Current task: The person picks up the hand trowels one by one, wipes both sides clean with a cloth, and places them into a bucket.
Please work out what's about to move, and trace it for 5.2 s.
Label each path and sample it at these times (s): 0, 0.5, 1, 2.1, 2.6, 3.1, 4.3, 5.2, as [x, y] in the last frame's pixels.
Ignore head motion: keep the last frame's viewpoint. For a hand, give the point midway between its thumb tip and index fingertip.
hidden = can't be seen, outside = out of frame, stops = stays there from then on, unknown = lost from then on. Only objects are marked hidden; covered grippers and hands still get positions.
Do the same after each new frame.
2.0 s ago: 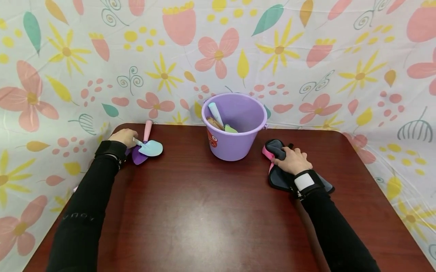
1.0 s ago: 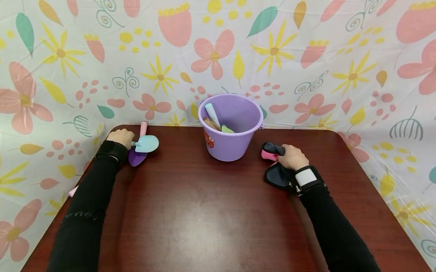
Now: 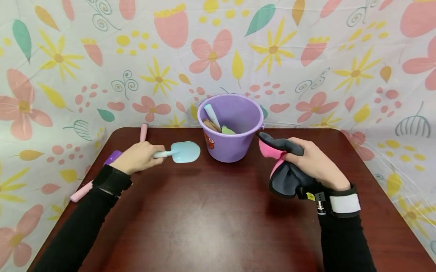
light blue hand trowel: [176, 153] [213, 156] [220, 154] [223, 149] [222, 155] [217, 155] [219, 147] [217, 150]
pink and dark gray cloth: [285, 168] [268, 164] [247, 156] [252, 152] [243, 151] [236, 155] [246, 151] [244, 154]
left hand: [170, 158] [206, 164] [224, 160] [218, 157] [223, 159] [225, 161] [219, 154] [221, 155]
right hand: [287, 152] [271, 148] [250, 147] [258, 144] [250, 145] [240, 145] [255, 143] [252, 144]

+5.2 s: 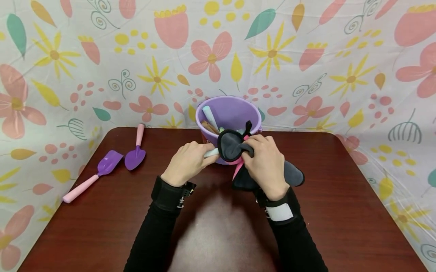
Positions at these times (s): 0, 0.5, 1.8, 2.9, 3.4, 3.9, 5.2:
light blue hand trowel: [216, 152] [226, 149] [225, 154] [239, 141] [246, 148] [245, 152] [237, 143]
pink and dark gray cloth: [243, 156] [257, 148] [245, 150] [269, 143] hidden hidden [261, 151]
left hand: [220, 157] [221, 158] [229, 160] [228, 157] [234, 163] [232, 165] [226, 158]
right hand: [251, 146] [268, 139] [255, 140] [278, 127] unknown

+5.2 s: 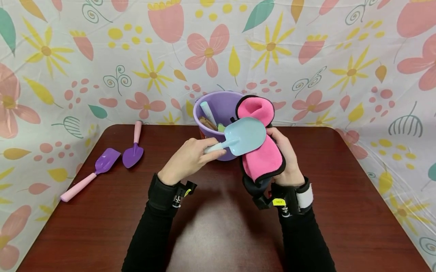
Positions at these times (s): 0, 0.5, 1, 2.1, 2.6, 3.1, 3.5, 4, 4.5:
light blue hand trowel: [236, 140] [238, 142] [238, 147] [233, 135] [239, 136] [241, 144] [238, 144] [230, 138] [227, 121]
pink and dark gray cloth: [260, 148] [256, 146] [253, 144] [257, 146] [257, 148] [257, 150] [260, 148] [274, 140] [298, 154]
left hand: [224, 156] [228, 158] [225, 161] [224, 151] [228, 153] [230, 158] [227, 159] [221, 150] [218, 131]

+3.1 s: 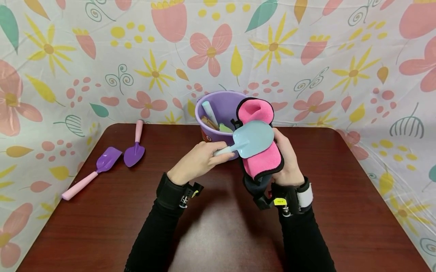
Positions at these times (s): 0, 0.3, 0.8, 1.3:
light blue hand trowel: [243, 144] [241, 144] [233, 138] [229, 121]
pink and dark gray cloth: [260, 150] [262, 148] [276, 140] [300, 155]
left hand: [233, 158] [230, 158] [224, 149] [221, 130]
right hand: [275, 133] [275, 131] [284, 123] [302, 133]

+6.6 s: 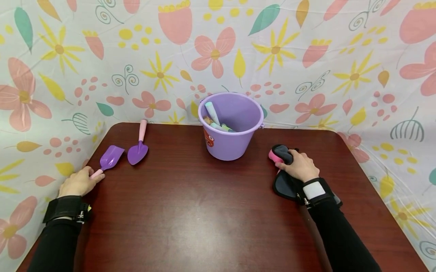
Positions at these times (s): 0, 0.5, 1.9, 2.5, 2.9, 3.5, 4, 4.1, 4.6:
pink and dark gray cloth: [287, 174] [286, 174] [291, 160] [284, 153] [271, 149] [254, 148] [243, 151] [242, 151] [230, 156]
purple square scoop trowel with pink handle: [99, 172] [100, 171] [125, 166] [170, 165] [196, 158] [218, 149] [215, 145] [216, 145] [214, 149]
left hand: [104, 175] [106, 173] [131, 170] [174, 171] [198, 165] [219, 155] [217, 150] [217, 150] [221, 151]
right hand: [289, 157] [292, 159] [305, 144] [300, 138] [287, 134] [264, 136] [248, 141] [247, 142] [234, 148]

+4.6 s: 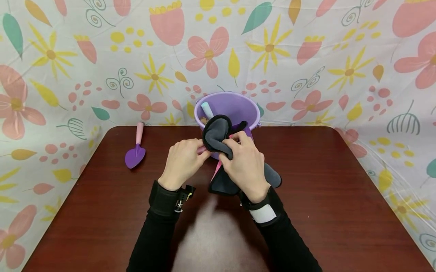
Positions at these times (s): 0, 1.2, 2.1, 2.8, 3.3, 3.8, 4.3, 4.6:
pink and dark gray cloth: [226, 156] [253, 142] [232, 158] [235, 155] [252, 145] [243, 146] [231, 149] [238, 147]
purple square scoop trowel with pink handle: [209, 150] [220, 144] [211, 147] [214, 146] [221, 142] [221, 146] [219, 149] [222, 147]
left hand: [218, 151] [224, 149] [223, 147] [223, 149] [225, 148] [228, 150] [227, 153] [231, 154]
right hand: [230, 148] [265, 132] [239, 147] [244, 142] [267, 133] [254, 133] [241, 138] [252, 133]

